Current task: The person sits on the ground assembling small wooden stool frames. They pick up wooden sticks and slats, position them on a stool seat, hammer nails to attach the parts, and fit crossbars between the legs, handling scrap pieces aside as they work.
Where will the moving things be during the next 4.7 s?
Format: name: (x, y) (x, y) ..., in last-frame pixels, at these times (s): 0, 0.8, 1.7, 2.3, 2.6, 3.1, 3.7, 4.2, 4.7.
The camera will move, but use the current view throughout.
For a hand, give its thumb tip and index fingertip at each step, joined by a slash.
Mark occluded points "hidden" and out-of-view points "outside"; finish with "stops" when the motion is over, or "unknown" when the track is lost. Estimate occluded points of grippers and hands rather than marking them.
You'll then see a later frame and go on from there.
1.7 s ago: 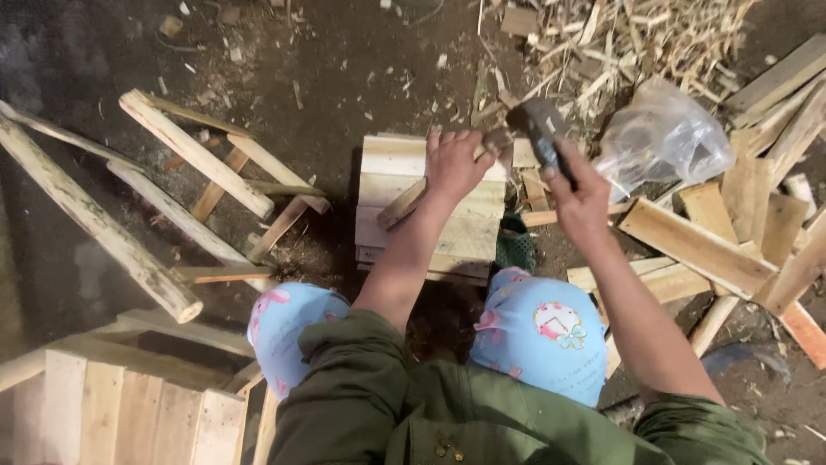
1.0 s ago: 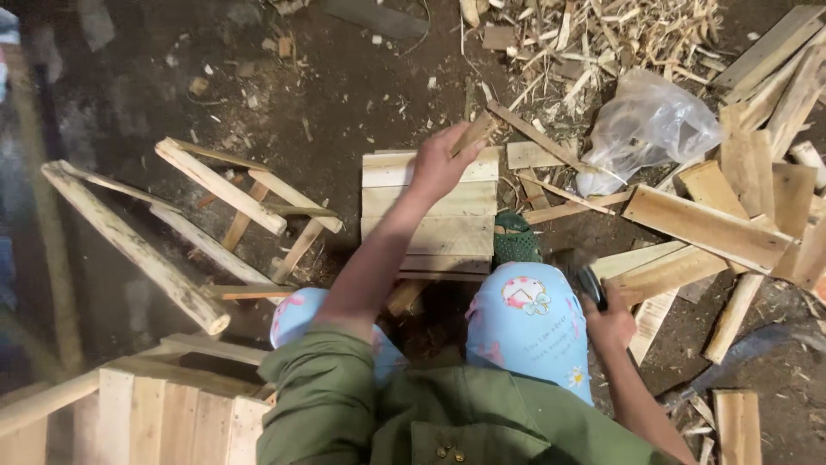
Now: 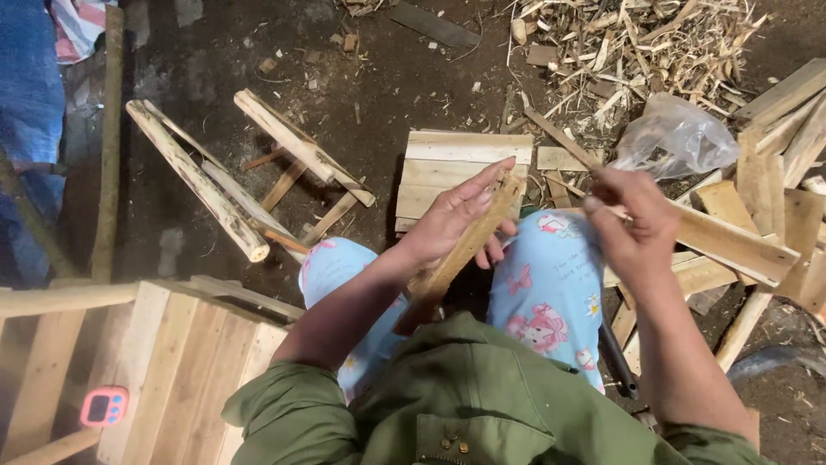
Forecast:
short narrow wooden slat: (462, 251) (466, 161) (480, 138) (454, 152) (454, 148) (462, 142) (457, 136) (459, 130) (453, 135)
left hand: (488, 193)/(508, 156) (440, 83)/(434, 66) (392, 135)/(396, 137) (398, 162)/(396, 165) (402, 162)/(398, 165) (427, 153)/(408, 129) (508, 145)/(501, 127) (505, 139)/(495, 126) (501, 146)/(492, 128)
right hand: (584, 203)/(588, 174) (541, 148)/(534, 153) (573, 125)/(571, 127) (521, 142)/(523, 138) (516, 142)/(521, 137) (519, 147)/(517, 136) (635, 185)/(639, 187) (646, 144)/(646, 149) (668, 180)/(660, 169)

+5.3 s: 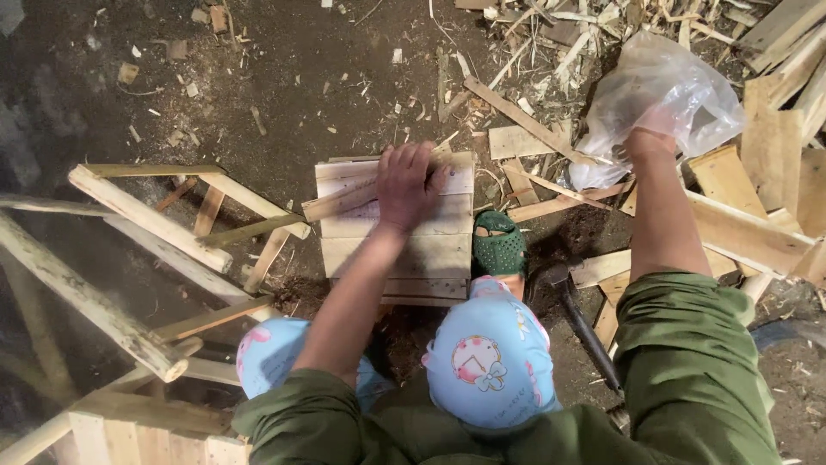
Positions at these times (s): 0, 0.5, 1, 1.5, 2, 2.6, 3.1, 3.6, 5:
left hand: (446, 166)/(429, 142) (444, 166)/(431, 144) (446, 168)/(429, 142) (447, 168)/(432, 144) (461, 169)/(452, 142) (549, 221)/(557, 224) (542, 219)/(543, 234) (536, 216)/(535, 234) (487, 215)/(485, 218)
right hand: (671, 110)/(679, 92) (682, 107)/(658, 96) (659, 96)/(664, 88) (644, 120)/(651, 114) (616, 200)/(616, 201) (556, 210)/(553, 210) (549, 214)/(549, 213) (540, 216)/(545, 218) (649, 144)/(646, 141)

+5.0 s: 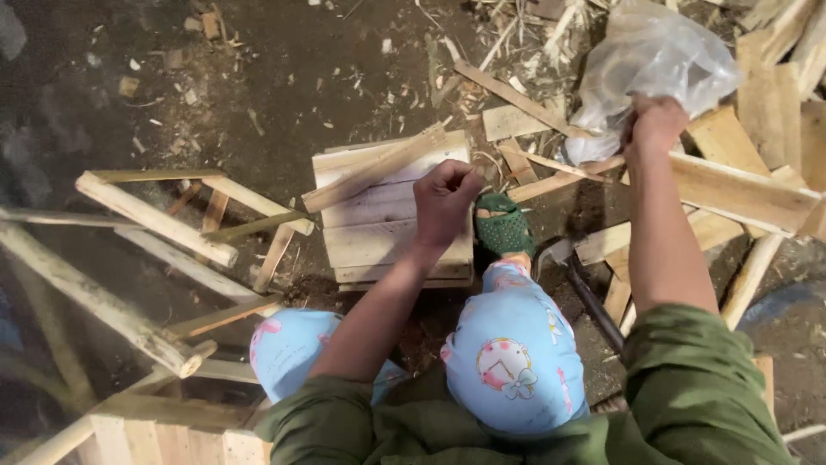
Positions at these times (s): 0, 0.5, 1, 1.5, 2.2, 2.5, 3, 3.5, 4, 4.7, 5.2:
claw hammer: (586, 296) (586, 296) (586, 296) (586, 296) (586, 296) (586, 296) (586, 296) (586, 296) (586, 296) (565, 294) (473, 244)
short narrow wooden slat: (376, 168) (376, 168) (376, 168) (391, 167) (394, 168) (394, 167) (388, 167) (389, 167) (385, 167) stops
small metal nail: hidden (463, 168) (453, 149) (448, 122) (449, 122) (449, 122) (444, 124) (444, 124) (451, 125) stops
left hand: (477, 180)/(476, 183) (460, 172)/(458, 180) (451, 153)/(449, 156) (442, 127)/(440, 123) (442, 125)/(442, 121) (443, 125)/(443, 121) (444, 131)/(441, 128) (445, 134)/(443, 128) stops
right hand: (640, 105)/(636, 101) (466, 174)/(466, 165) (459, 151)/(464, 154) (473, 151)/(476, 129) (467, 154)/(469, 132) (468, 154)/(469, 131) (458, 135)/(448, 125) (460, 137)/(448, 127) (587, 296)/(591, 265) (587, 285)/(596, 275) (564, 201)/(576, 169)

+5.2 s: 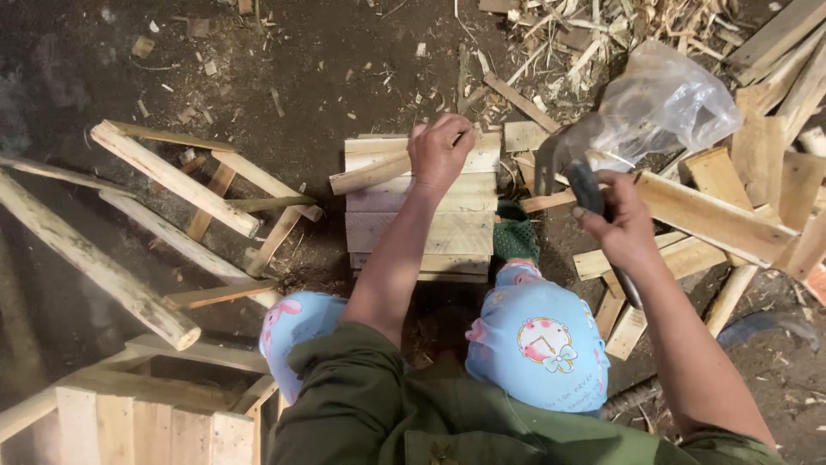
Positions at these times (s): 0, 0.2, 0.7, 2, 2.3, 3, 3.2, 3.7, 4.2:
claw hammer: (596, 207) (569, 209) (523, 156) (508, 156) (557, 155) (516, 151) (531, 146) (503, 153) (515, 144)
left hand: (470, 136)/(469, 134) (468, 136)/(465, 134) (468, 138)/(461, 135) (466, 143)/(460, 140) (472, 150)/(460, 130) (465, 157)/(457, 139) stops
right hand: (575, 214)/(590, 184) (554, 213)/(562, 187) (522, 164)/(527, 133) (510, 166)/(513, 139) (556, 170)/(567, 127) (521, 166)/(524, 133) (535, 159)/(539, 124) (513, 161)/(513, 129) (520, 160)/(524, 125)

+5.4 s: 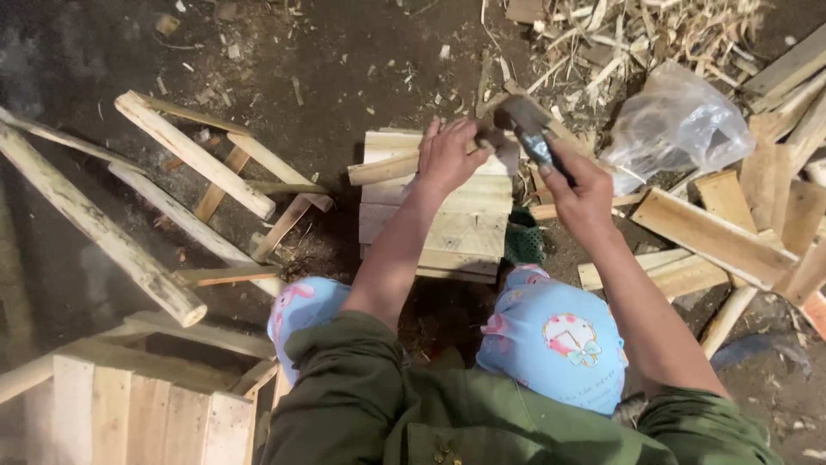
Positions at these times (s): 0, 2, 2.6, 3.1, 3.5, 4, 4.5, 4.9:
claw hammer: (543, 155) (595, 300) stops
short narrow wooden slat: (425, 160) (435, 156) (435, 155) (430, 154) (429, 158) (434, 159) (437, 154) (441, 163)
left hand: (488, 155)/(475, 142) (499, 153)/(498, 126) (500, 151)/(501, 126) (499, 152)/(498, 123) (495, 153)/(494, 126) (503, 153)/(498, 127) (504, 152)/(498, 123) (496, 160)/(498, 115)
right hand: (545, 171)/(550, 142) (672, 140)/(676, 122) (667, 130)/(670, 108) (651, 124)/(658, 98) (662, 103)/(684, 97) (657, 137)/(675, 124) (661, 131)/(668, 130) (642, 193)/(643, 192)

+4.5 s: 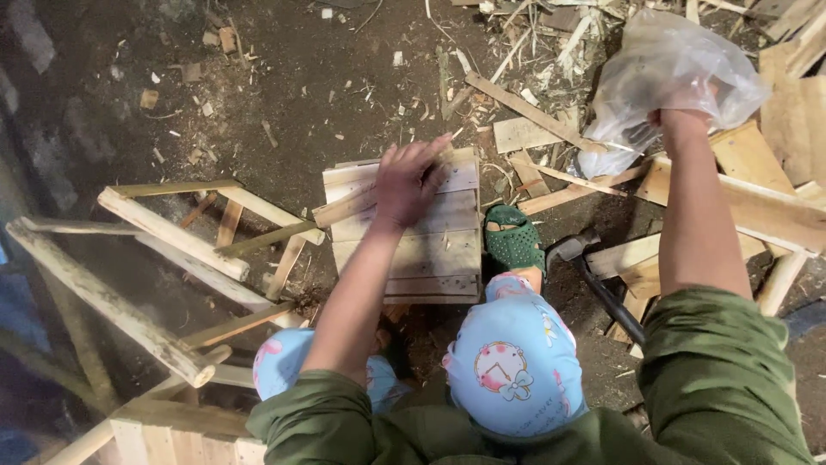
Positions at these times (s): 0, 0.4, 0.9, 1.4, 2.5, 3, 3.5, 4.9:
claw hammer: (599, 289) (599, 289) (599, 289) (599, 289) (599, 289) (599, 289) (599, 289) (627, 302)
short narrow wooden slat: (382, 187) (387, 195) (387, 195) (387, 195) (398, 180) (396, 182) stops
small metal nail: hidden hidden (517, 219) (476, 237) (470, 143) (467, 143) (462, 149) (461, 150)
left hand: (452, 170)/(448, 138) (452, 177)/(442, 132) (508, 230)/(518, 218) (467, 238)/(464, 242) (461, 165)/(451, 140) (461, 166)/(451, 140) (462, 164)/(456, 152) (462, 152)/(461, 161)
right hand: (667, 90)/(677, 86) (628, 178)/(629, 177) (525, 223)/(523, 225) (484, 240)/(485, 239) (472, 146)/(473, 146) (474, 147)/(473, 146) (473, 150)/(481, 147) (617, 313)/(627, 279)

